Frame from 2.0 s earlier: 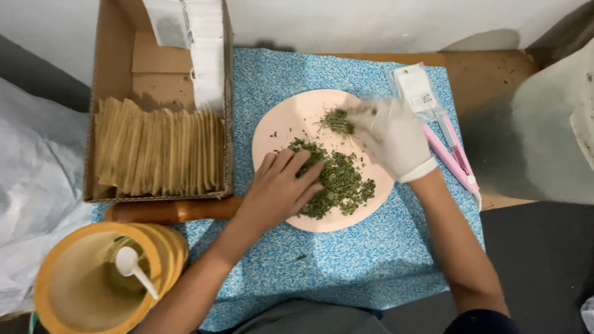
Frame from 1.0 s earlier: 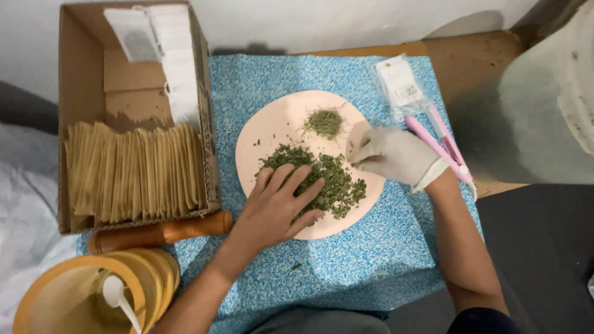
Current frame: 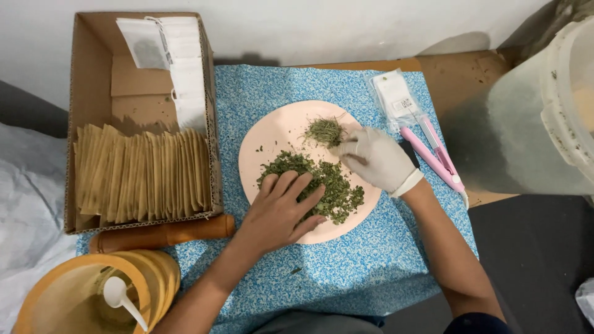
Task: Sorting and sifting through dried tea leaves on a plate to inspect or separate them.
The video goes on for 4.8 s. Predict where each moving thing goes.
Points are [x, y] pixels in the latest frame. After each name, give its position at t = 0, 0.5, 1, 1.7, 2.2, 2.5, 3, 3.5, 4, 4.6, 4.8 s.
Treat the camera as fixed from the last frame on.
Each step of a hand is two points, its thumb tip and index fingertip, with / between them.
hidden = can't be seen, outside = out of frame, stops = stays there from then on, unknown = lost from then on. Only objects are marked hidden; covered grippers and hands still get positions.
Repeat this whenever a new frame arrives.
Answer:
pile of dried green tea leaves: [320, 186] [316, 184] [306, 182] [298, 188] [304, 186] [303, 189] [317, 195] [312, 190] [304, 194] stops
left hand: [326, 219]/[324, 191] [326, 222]/[323, 191] [327, 226]/[324, 193] [332, 244]/[308, 222] [334, 241]/[312, 220] [331, 239]/[312, 217] [308, 198]/[293, 174] [271, 181]/[280, 168] [282, 185]/[285, 177] [280, 190]/[284, 190] [278, 189]/[286, 187]
right hand: [343, 157]/[335, 157] [332, 155]/[331, 152] [302, 167]/[297, 146] [302, 141]/[276, 147] [336, 142]/[312, 132] [327, 133]/[305, 127] [332, 164]/[325, 163] [348, 161]/[344, 156] [317, 182]/[309, 175] [312, 185]/[308, 182] [313, 185]/[312, 184]

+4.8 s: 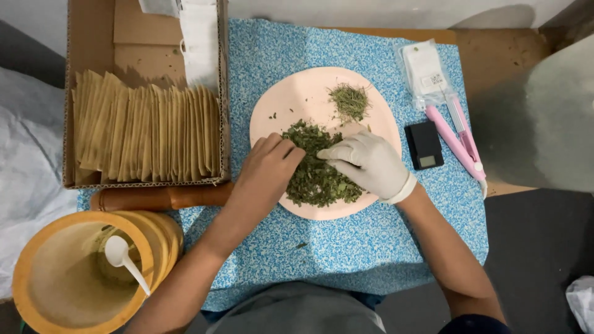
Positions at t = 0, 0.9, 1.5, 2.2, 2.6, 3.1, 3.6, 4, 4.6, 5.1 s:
left hand: [291, 160]/[300, 159] [294, 160]/[299, 159] [298, 166]/[301, 164] [304, 160]/[304, 163] [304, 159]/[302, 162] [299, 163]/[304, 162] [306, 164]/[313, 162] [303, 165]/[312, 162] [305, 165]/[311, 162] [322, 172]/[320, 171]
right hand: [328, 160]/[327, 159] [317, 158]/[317, 156] [316, 160]/[315, 158] [320, 157]/[319, 154] [359, 102]/[363, 97] [322, 159]/[321, 154] [333, 162]/[328, 160] [331, 166]/[327, 163] [329, 167]/[327, 165] [328, 167]/[327, 161]

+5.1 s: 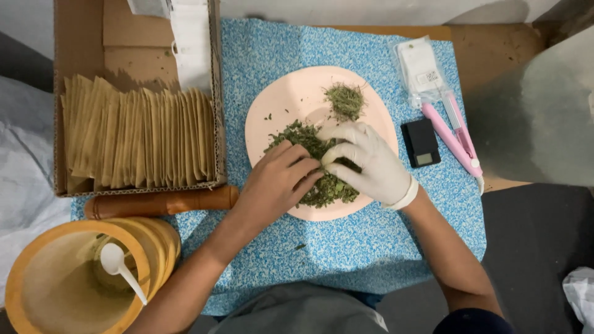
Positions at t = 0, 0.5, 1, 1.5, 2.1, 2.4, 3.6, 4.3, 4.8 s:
left hand: [320, 172]/[318, 172] [313, 165]/[311, 170] [314, 163]/[310, 167] [284, 166]/[309, 150] [289, 154]/[299, 147] [302, 163]/[314, 157] [337, 191]/[324, 169] [325, 169]/[321, 168] [320, 167]/[315, 172]
right hand: [326, 168]/[325, 161] [318, 166]/[318, 159] [322, 162]/[320, 159] [367, 87]/[369, 96] [336, 139]/[338, 137] [343, 168]/[342, 158] [337, 157]/[333, 152] [329, 164]/[332, 158] [326, 166]/[330, 160]

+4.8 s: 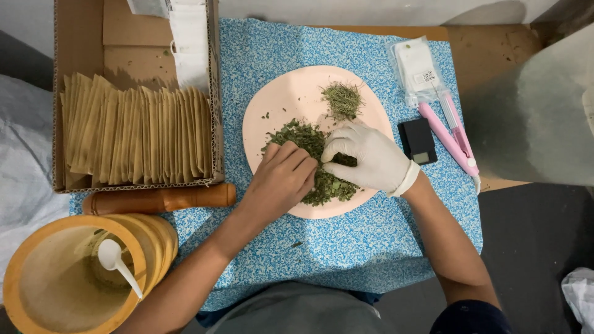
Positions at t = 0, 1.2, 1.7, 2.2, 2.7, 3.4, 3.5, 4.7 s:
left hand: [316, 166]/[311, 171] [311, 167]/[305, 175] [313, 165]/[307, 173] [315, 167]/[307, 174] [317, 165]/[312, 157] [299, 158]/[309, 147] [302, 160]/[313, 149] [313, 161]/[318, 158]
right hand: [322, 165]/[326, 159] [319, 166]/[321, 163] [317, 167]/[318, 163] [312, 169]/[316, 156] [335, 129]/[333, 134] [334, 145]/[335, 144] [336, 145]/[336, 145] [318, 160]/[325, 155]

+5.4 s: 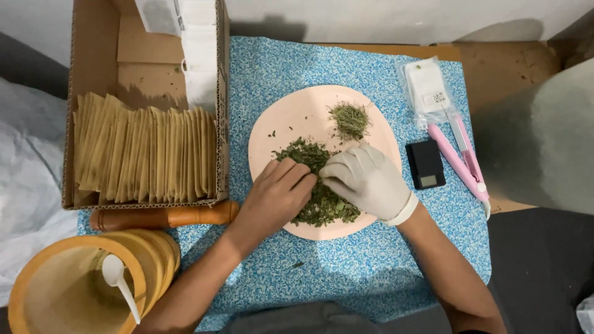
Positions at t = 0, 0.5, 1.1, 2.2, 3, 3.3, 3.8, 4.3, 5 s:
right hand: [322, 178]/[325, 173] [328, 174]/[328, 168] [330, 168]/[327, 160] [318, 179]/[319, 173] [318, 178]/[319, 174] [322, 177]/[319, 172] [322, 178]/[322, 169] [323, 172]/[322, 166] [331, 167]/[327, 164]

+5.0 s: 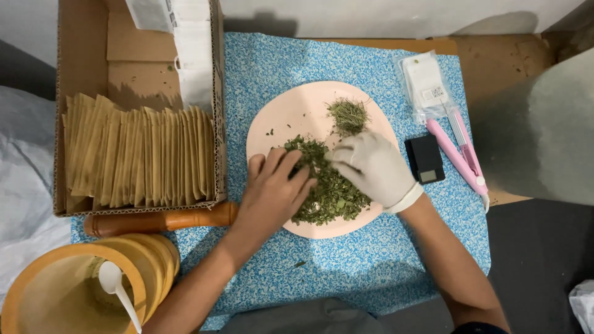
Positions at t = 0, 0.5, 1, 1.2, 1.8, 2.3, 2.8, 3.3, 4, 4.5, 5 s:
left hand: [314, 182]/[307, 172] [332, 205]/[318, 188] [334, 214]/[322, 192] [339, 218]/[341, 191] [332, 204]/[325, 175] [334, 197]/[326, 172] [331, 194]/[321, 173] [326, 192]/[317, 176] [323, 184]/[314, 170] stops
right hand: [330, 165]/[325, 162] [349, 181]/[342, 165] [352, 176]/[345, 167] [347, 176]/[341, 166] [349, 179]/[348, 165] [340, 164]/[339, 158] [348, 166]/[346, 159] [351, 165]/[344, 158] [348, 159]/[332, 161] [349, 161]/[328, 163] [346, 161]/[326, 168]

